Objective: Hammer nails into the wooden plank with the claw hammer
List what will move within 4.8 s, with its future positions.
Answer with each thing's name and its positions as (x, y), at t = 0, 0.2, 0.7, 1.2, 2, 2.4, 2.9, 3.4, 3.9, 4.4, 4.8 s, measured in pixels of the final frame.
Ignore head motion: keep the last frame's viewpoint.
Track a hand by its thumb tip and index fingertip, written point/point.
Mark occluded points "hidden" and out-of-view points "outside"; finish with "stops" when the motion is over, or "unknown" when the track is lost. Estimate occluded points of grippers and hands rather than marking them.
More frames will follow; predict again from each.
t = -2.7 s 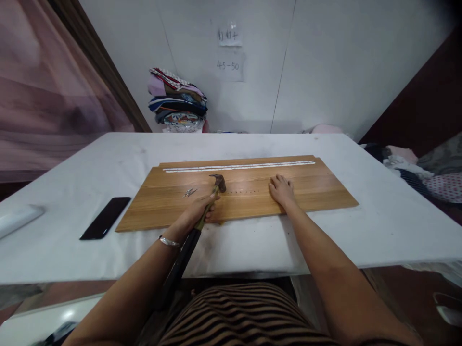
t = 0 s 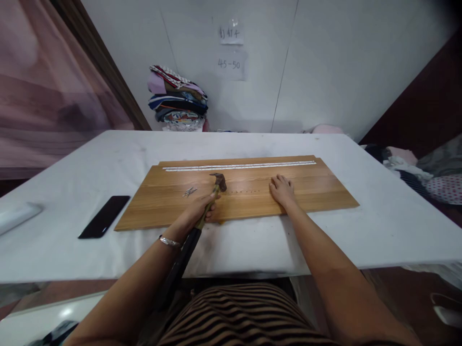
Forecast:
claw hammer with black grip: (195, 234) (196, 233) (195, 234) (195, 234) (194, 235) (195, 235) (195, 234) (195, 226) (254, 216) (259, 234) (248, 233)
left hand: (219, 192)/(220, 197) (219, 191)/(220, 197) (219, 191)/(220, 197) (219, 190)/(220, 196) (219, 192)/(219, 197) (220, 192)/(220, 197) (219, 192)/(220, 197) (217, 179)/(216, 185) (251, 177)/(248, 183) (216, 198)/(217, 195) (217, 198)/(219, 192)
right hand: (272, 184)/(269, 181) (272, 184)/(269, 182) (272, 184)/(269, 181) (272, 184)/(270, 181) (272, 184)/(269, 181) (272, 183)/(269, 181) (272, 184)/(270, 181) (272, 184)/(270, 181) (241, 194)/(240, 204) (239, 206)/(241, 200) (223, 202)/(230, 204)

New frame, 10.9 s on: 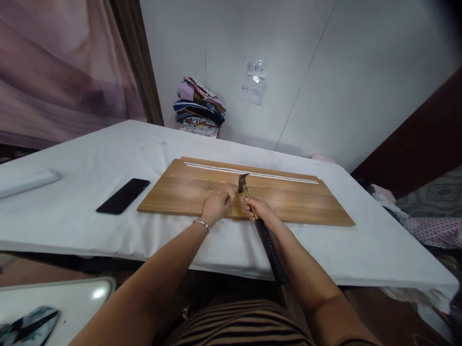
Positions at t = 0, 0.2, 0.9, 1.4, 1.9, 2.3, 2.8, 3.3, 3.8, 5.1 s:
left hand: (228, 198)/(229, 202) (228, 198)/(228, 202) (228, 199)/(230, 202) (219, 193)/(223, 192) (205, 185)/(206, 186) (209, 185)/(210, 186) (228, 193)/(230, 192) stops

